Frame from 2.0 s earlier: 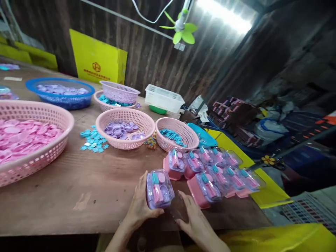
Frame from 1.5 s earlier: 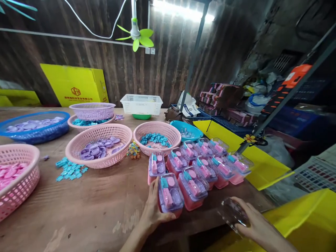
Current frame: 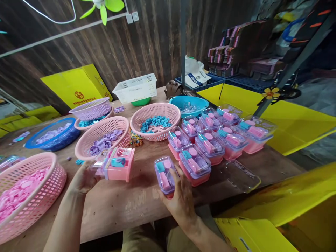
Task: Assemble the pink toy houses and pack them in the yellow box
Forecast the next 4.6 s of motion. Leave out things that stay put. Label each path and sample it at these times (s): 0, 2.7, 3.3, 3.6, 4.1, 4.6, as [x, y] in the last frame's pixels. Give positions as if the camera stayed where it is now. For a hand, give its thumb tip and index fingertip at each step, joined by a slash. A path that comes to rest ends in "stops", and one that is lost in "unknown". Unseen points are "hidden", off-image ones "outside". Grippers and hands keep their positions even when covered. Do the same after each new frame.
clear plastic lid: [240, 176] outside [57, 222] stops

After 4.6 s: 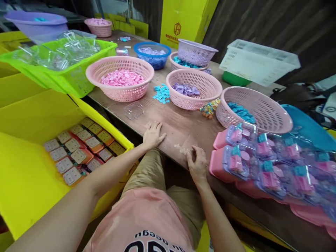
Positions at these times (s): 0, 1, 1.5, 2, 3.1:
pink toy house with clear lid: [235, 137] [235, 137] [235, 137] [226, 137] [197, 123]
pink toy house with clear lid: [233, 163] [233, 163] [233, 163] hidden [216, 160]
left hand: [165, 134]/[162, 124] [159, 133]/[160, 127] [204, 129]/[206, 115] [231, 134]/[229, 136] [209, 120]/[197, 118]
right hand: [189, 152]/[191, 147] [186, 154]/[185, 148] [202, 164]/[206, 154] unknown

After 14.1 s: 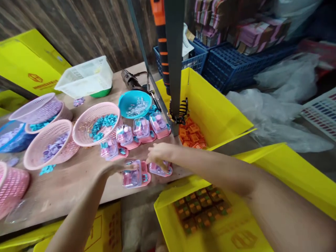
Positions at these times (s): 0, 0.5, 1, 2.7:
pink toy house with clear lid: [135, 174] [206, 186] [251, 193] hidden
pink toy house with clear lid: [230, 171] [268, 200] [266, 201] hidden

